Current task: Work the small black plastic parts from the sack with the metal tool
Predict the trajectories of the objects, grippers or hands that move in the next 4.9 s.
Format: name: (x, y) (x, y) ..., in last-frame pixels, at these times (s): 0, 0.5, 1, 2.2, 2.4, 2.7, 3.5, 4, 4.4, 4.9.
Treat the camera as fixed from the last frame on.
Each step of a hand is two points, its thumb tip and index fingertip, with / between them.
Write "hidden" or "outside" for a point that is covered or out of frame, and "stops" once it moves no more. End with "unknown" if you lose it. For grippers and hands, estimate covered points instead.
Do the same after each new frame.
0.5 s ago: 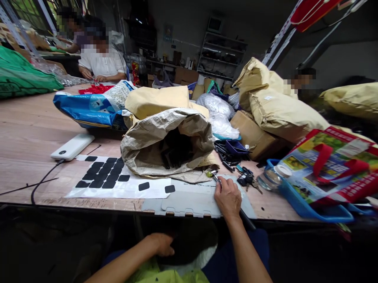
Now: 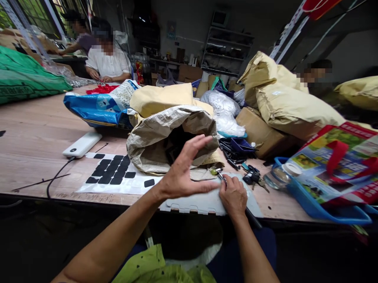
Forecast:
small metal hammer with yellow tip and black handle: (229, 189) (229, 189) (229, 189) (202, 200) (222, 193) (232, 189) stops
small black plastic part: hidden hidden (183, 182) (181, 183) (183, 184) (183, 184) (197, 246) hidden hidden hidden
left hand: (216, 185)/(210, 145) (172, 158)/(166, 158) (184, 185)/(184, 181) (184, 186)/(186, 182) (182, 187)/(185, 181) (183, 186)/(185, 182) (193, 243)/(197, 239) (192, 257)/(199, 244) unknown
right hand: (224, 181)/(224, 175) (224, 181)/(224, 175) (224, 181)/(224, 175) (200, 193)/(195, 182) (216, 185)/(213, 176) (225, 180)/(224, 173) stops

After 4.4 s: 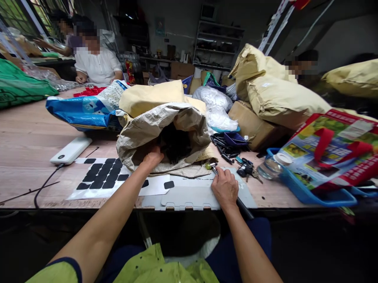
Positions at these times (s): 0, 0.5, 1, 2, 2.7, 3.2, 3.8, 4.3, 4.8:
small metal hammer with yellow tip and black handle: (223, 185) (224, 184) (224, 184) (221, 184) (196, 197) (228, 184) stops
right hand: (218, 175)/(217, 168) (218, 175)/(217, 168) (218, 176)/(217, 168) (215, 176)/(214, 167) (192, 190)/(188, 178) (220, 174)/(219, 167) stops

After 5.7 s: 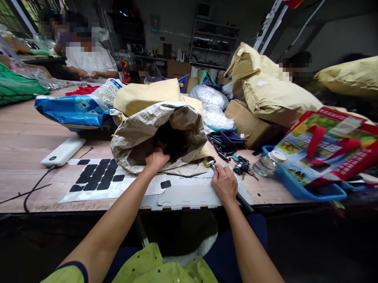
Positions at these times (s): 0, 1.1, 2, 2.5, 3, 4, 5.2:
small metal hammer with yellow tip and black handle: (224, 182) (201, 192) (218, 187) (223, 190) stops
right hand: (217, 172)/(216, 165) (197, 182)/(192, 174) (212, 177)/(209, 169) (182, 176)/(181, 182) (179, 175)/(181, 185) (178, 176)/(179, 188) (188, 174)/(194, 186)

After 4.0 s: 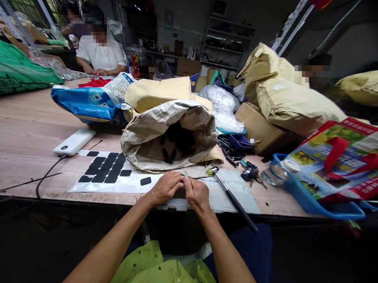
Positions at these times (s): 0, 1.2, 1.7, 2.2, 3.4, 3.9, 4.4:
small metal hammer with yellow tip and black handle: (231, 196) (231, 196) (231, 196) (231, 196) (229, 190) (201, 195) (198, 197)
small black plastic part: (166, 156) (166, 156) (166, 156) (163, 162) (181, 180) stops
left hand: (184, 183)/(182, 186) (173, 233)/(177, 227) (181, 180)/(184, 179) (166, 164)/(167, 161) (182, 183)/(183, 178) stops
right hand: (185, 177)/(185, 189) (197, 176)/(202, 189) (195, 177)/(199, 189) (192, 176)/(197, 187) (221, 182)/(222, 180) (195, 187)/(192, 176) (196, 187)/(191, 178)

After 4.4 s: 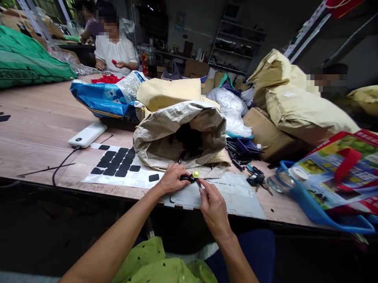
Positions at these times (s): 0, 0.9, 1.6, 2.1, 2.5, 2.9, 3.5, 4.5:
small metal hammer with yellow tip and black handle: (208, 197) (235, 199) (236, 199) (237, 201) (219, 198) (207, 204) (235, 196) (240, 194)
small black plastic part: (187, 178) (205, 228) hidden hidden hidden hidden hidden hidden
small black plastic part: (182, 156) (182, 156) (182, 156) (190, 178) (190, 181) (187, 180) (190, 182) hidden
left hand: (190, 181)/(190, 178) (201, 230)/(204, 226) (197, 178)/(195, 179) (192, 180)/(189, 176) (191, 184)/(190, 180) (191, 184)/(190, 181) (192, 184)/(190, 180) (195, 254)/(198, 246)
right hand: (204, 188)/(199, 178) (229, 187)/(228, 179) (228, 187)/(229, 179) (226, 185)/(229, 177) (216, 187)/(212, 177) (203, 192)/(199, 181) (229, 183)/(227, 176) (232, 182)/(232, 175)

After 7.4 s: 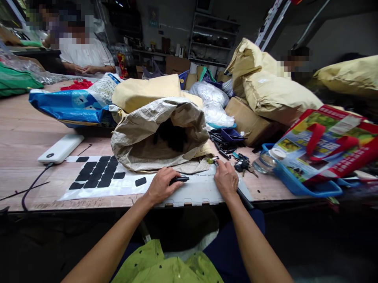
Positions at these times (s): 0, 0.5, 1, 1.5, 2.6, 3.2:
small metal hammer with yellow tip and black handle: (225, 178) (225, 178) (226, 177) (226, 177) (229, 176) (197, 194)
small black plastic part: hidden hidden hidden (179, 166) (180, 178) (177, 178)
left hand: (183, 185)/(182, 181) (179, 231)/(181, 220) (165, 138)/(161, 137) (178, 169)/(175, 166) (180, 180)/(179, 177) (180, 181)/(178, 178)
right hand: (219, 166)/(217, 160) (219, 166)/(217, 161) (219, 166)/(218, 161) (219, 167)/(218, 161) (222, 166)/(220, 159) (191, 182)/(185, 175)

